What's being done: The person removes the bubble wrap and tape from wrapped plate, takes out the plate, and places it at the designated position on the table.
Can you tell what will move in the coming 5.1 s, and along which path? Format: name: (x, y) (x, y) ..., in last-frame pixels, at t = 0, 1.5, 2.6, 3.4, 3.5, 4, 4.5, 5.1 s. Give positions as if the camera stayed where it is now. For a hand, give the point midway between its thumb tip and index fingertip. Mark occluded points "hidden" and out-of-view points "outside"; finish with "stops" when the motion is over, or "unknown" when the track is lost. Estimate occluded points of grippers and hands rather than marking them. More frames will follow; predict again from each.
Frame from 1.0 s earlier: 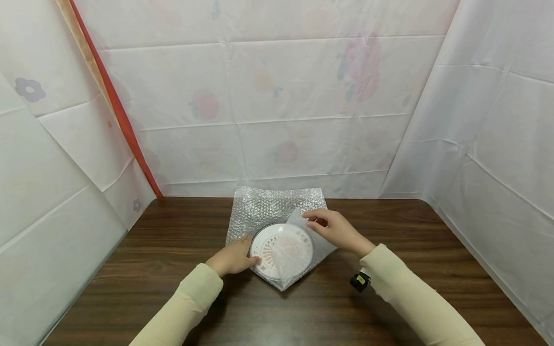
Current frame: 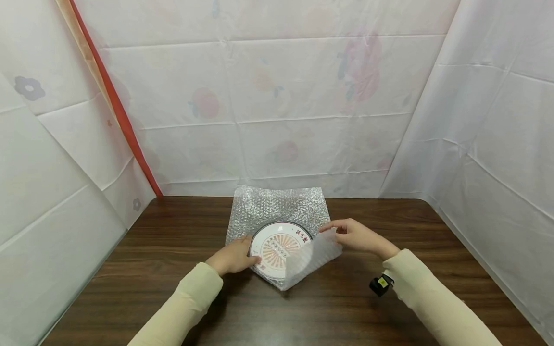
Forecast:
right hand: (321, 234) (317, 271) (320, 276) unknown

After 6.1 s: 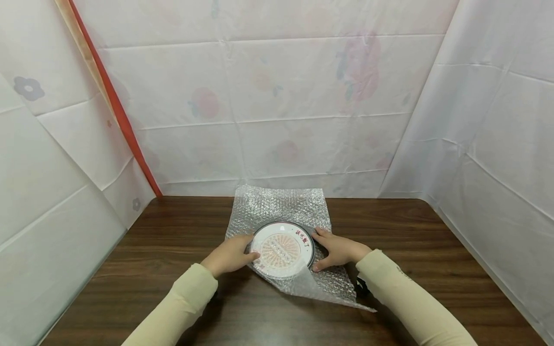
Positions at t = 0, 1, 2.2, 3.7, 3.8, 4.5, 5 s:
clear bubble wrap sheet: (287, 249) (288, 253) (287, 258) hidden (284, 264) stops
left hand: (249, 248) (243, 244) (228, 261) unknown

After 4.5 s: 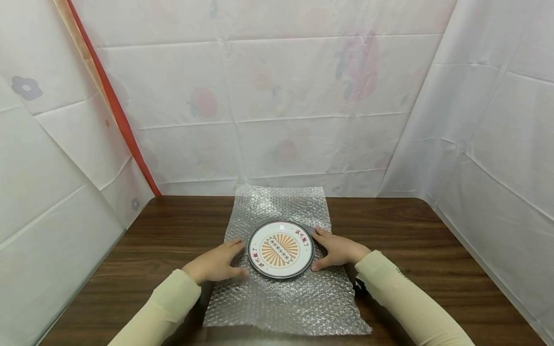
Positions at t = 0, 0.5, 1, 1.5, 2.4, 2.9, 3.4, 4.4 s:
white plate with orange sunburst: (280, 250) (280, 250) (280, 250) (280, 250) (280, 250) (280, 249) (282, 246) (324, 230)
right hand: (304, 250) (304, 249) (304, 245) (299, 228) (304, 249) (301, 249) (304, 245) (346, 234)

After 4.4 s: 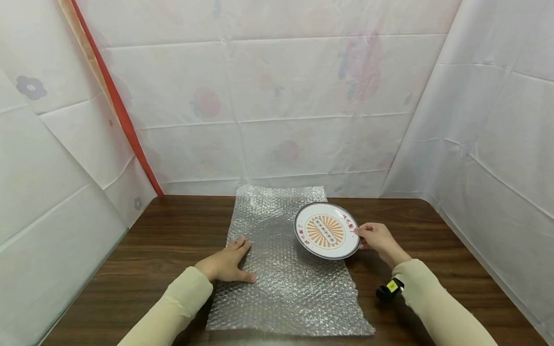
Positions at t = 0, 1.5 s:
white plate with orange sunburst: (326, 231) (376, 242)
right hand: (348, 234) (401, 246)

